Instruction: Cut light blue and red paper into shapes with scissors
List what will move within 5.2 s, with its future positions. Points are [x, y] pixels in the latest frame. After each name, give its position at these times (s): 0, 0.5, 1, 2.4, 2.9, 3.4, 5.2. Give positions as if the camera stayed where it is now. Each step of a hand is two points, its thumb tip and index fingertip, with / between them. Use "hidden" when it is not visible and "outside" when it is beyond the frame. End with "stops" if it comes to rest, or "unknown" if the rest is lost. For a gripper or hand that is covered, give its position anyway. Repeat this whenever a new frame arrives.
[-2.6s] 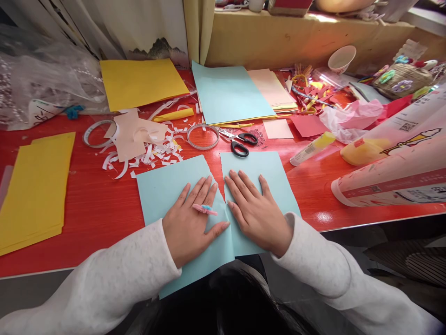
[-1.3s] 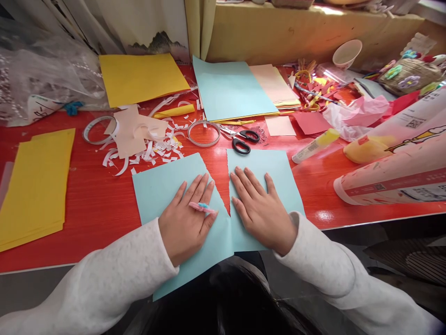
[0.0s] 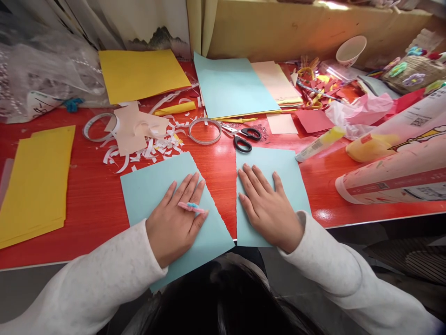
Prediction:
light blue paper half-sheet: [173, 216] [165, 219] [180, 208] [179, 208] [171, 219] stops
light blue paper half-sheet: hidden [266, 200] [252, 193] [252, 193] [256, 197] stops
left hand: [206, 214]/[206, 182] [196, 226]/[204, 193] [212, 220]/[215, 183] [213, 221]/[214, 180] [197, 168]/[199, 127] [211, 82]/[190, 14] [264, 150]/[250, 152]

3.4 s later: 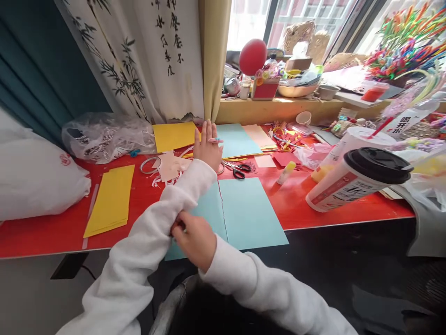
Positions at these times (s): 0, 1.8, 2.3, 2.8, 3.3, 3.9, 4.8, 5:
left hand: [220, 145]/[211, 123] [253, 178]/[245, 180] [227, 106]/[219, 106] [292, 194]/[287, 195] [294, 202]/[284, 205] [292, 196]/[286, 197] [237, 154]/[229, 161] [237, 153]/[230, 161]
right hand: [177, 227]/[173, 229] [169, 271]/[171, 274] unknown

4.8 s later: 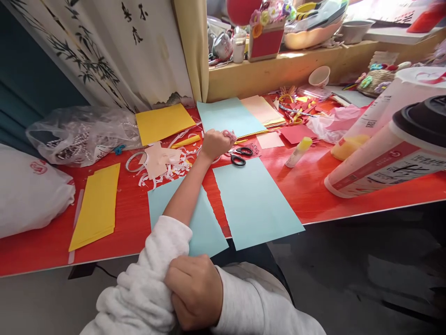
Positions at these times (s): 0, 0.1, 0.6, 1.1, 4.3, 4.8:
light blue paper half-sheet: [187, 216] [187, 216] [187, 216] [187, 216] [199, 226] [200, 218]
left hand: [233, 134]/[225, 144] [233, 133]/[226, 144] [276, 133]/[265, 141] [313, 191]/[295, 192] [189, 195]/[197, 182] [187, 195]/[181, 176]

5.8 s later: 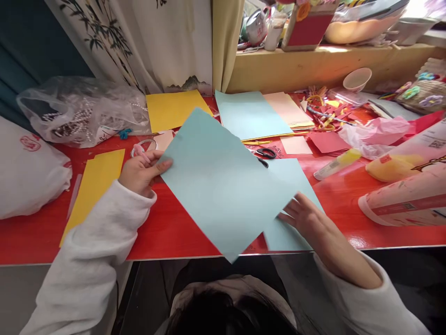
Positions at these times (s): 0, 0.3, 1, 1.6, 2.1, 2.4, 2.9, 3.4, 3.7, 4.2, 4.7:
light blue paper half-sheet: [223, 181] [222, 166] [227, 169] [237, 200] [230, 205] [228, 206] [231, 199] [230, 204] [233, 201] [235, 200] [234, 193]
left hand: [173, 159]/[169, 156] [176, 160]/[172, 155] [218, 180]/[219, 142] [227, 177]/[229, 165] [185, 143]/[189, 137] [171, 143]/[170, 144] [216, 179]/[215, 165] [220, 177]/[213, 178] [218, 176]/[211, 181] [218, 175]/[213, 173] [218, 173]/[215, 169]
right hand: [308, 209]/[287, 184] [283, 175]/[262, 173] [241, 156]/[232, 157] [229, 181]/[222, 177] [227, 192]/[220, 190] [228, 194]/[217, 189] [229, 181]/[220, 174] [228, 183]/[231, 187] [232, 175]/[231, 182] [234, 172]/[232, 175] [241, 164]/[240, 169]

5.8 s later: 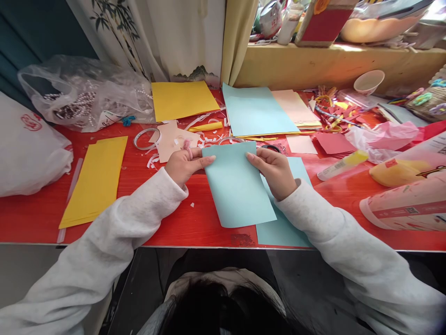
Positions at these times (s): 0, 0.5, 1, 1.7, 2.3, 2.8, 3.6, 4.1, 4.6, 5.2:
light blue paper half-sheet: [238, 183] [237, 184] [240, 195] [236, 211] [233, 208] [231, 205] [250, 169] [227, 194] [220, 199] [249, 165]
right hand: [249, 155]/[253, 166] [248, 155]/[254, 167] [244, 161]/[242, 150] [215, 164]/[218, 166] [216, 163]/[217, 165] [221, 157]/[223, 159] [251, 128]/[253, 133] [212, 147]/[219, 154] [215, 149]/[220, 155] [250, 126]/[253, 133]

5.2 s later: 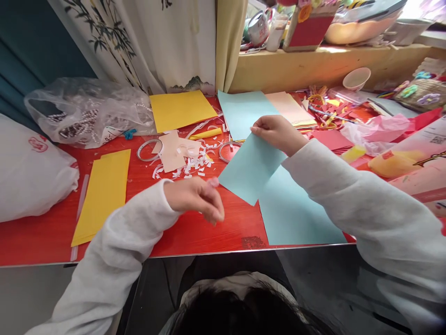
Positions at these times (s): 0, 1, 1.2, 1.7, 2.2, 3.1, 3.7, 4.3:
light blue paper half-sheet: [252, 167] [259, 165] [262, 164] [258, 188] [257, 195] [280, 196] [264, 216] [245, 204]
left hand: [225, 206]/[222, 208] [235, 212]/[227, 216] [232, 219]/[242, 225] unknown
right hand: [250, 130]/[253, 136] [260, 126]/[268, 133] [269, 125]/[276, 133] [278, 161]/[275, 157] [280, 181]/[278, 162] [292, 184]/[288, 152] [282, 192]/[260, 173] [254, 178]/[242, 172]

